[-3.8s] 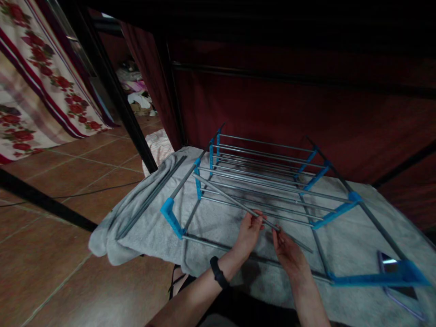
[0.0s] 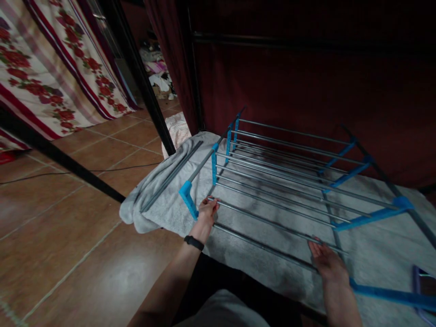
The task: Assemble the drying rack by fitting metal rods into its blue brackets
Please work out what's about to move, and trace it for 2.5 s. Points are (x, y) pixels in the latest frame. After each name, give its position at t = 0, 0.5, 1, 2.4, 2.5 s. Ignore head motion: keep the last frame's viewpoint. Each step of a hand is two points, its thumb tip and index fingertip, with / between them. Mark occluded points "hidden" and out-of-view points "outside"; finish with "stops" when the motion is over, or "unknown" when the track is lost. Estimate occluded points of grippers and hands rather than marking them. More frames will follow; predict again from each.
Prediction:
metal rod: (267, 221) (266, 221) (265, 220) (261, 214) (261, 215)
left hand: (217, 200)/(212, 198) (219, 200)/(214, 199) (219, 199)/(215, 199) (230, 206)/(228, 203) (229, 206)/(229, 202)
right hand: (321, 246)/(324, 243) (319, 244)/(321, 242) (317, 241)/(319, 242) (320, 237)/(326, 242) (322, 237)/(328, 242)

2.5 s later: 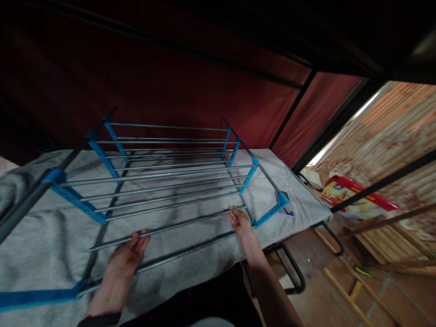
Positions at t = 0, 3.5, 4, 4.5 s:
metal rod: (181, 224) (187, 267) (193, 258) (192, 266)
left hand: (140, 240)/(135, 237) (110, 272)/(103, 259) (146, 272)/(137, 269) (162, 281)/(156, 277)

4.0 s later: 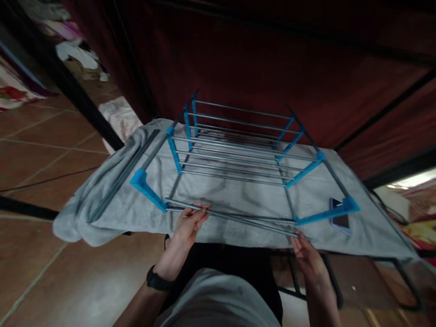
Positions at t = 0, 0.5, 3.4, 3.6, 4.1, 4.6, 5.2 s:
metal rod: (236, 219) (234, 224) (231, 227) (225, 223) (229, 223) (231, 220) (239, 215)
left hand: (206, 211)/(200, 207) (212, 224)/(208, 219) (223, 232)/(229, 226) (221, 229)/(226, 225) (226, 227)/(229, 221) (228, 225)/(231, 219) (230, 222)/(236, 214)

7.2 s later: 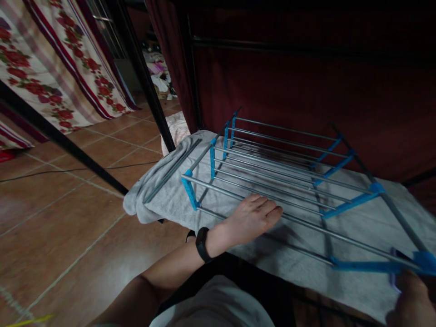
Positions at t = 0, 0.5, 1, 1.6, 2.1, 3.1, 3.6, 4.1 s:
drying rack with blue brackets: (274, 179) (274, 179) (274, 179) (271, 179) (271, 180) (272, 180) (268, 169) (268, 175)
left hand: (276, 217)/(279, 213) (274, 216)/(279, 212) (175, 164)/(179, 165) (197, 173)/(194, 175) (195, 171)/(196, 175) (193, 168)/(198, 175) unknown

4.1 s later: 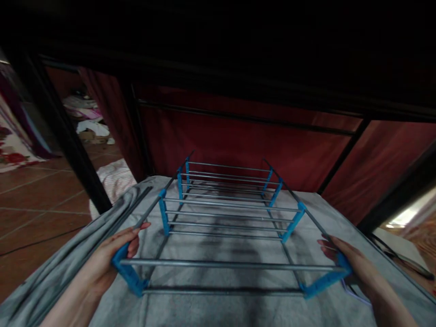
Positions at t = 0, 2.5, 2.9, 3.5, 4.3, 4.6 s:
metal rod: (119, 223) (119, 223) (103, 239) (92, 243) outside outside
right hand: (330, 239)/(325, 235) (312, 271)/(303, 268) (311, 303)/(315, 303) (301, 307)/(304, 299) (260, 304)/(261, 290) (287, 306)/(283, 292)

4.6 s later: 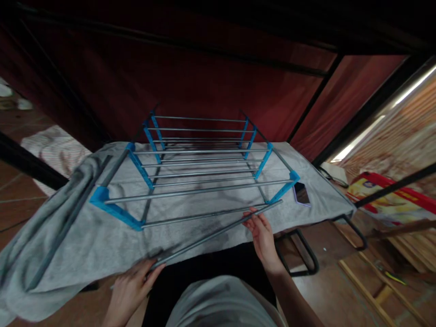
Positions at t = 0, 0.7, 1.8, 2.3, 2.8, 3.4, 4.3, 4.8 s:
metal rod: (208, 237) (213, 232) (232, 226) (230, 226) (228, 224) (217, 225) (212, 226) (212, 225)
left hand: (160, 270)/(159, 267) (198, 239)/(202, 234) (193, 239)/(204, 229) (188, 241)/(200, 231) (176, 241)/(181, 235) (155, 241)/(148, 236) (147, 243)/(145, 239) (155, 245)/(153, 238)
right hand: (254, 217)/(252, 211) (257, 222)/(260, 226) (266, 224)/(264, 220) unknown

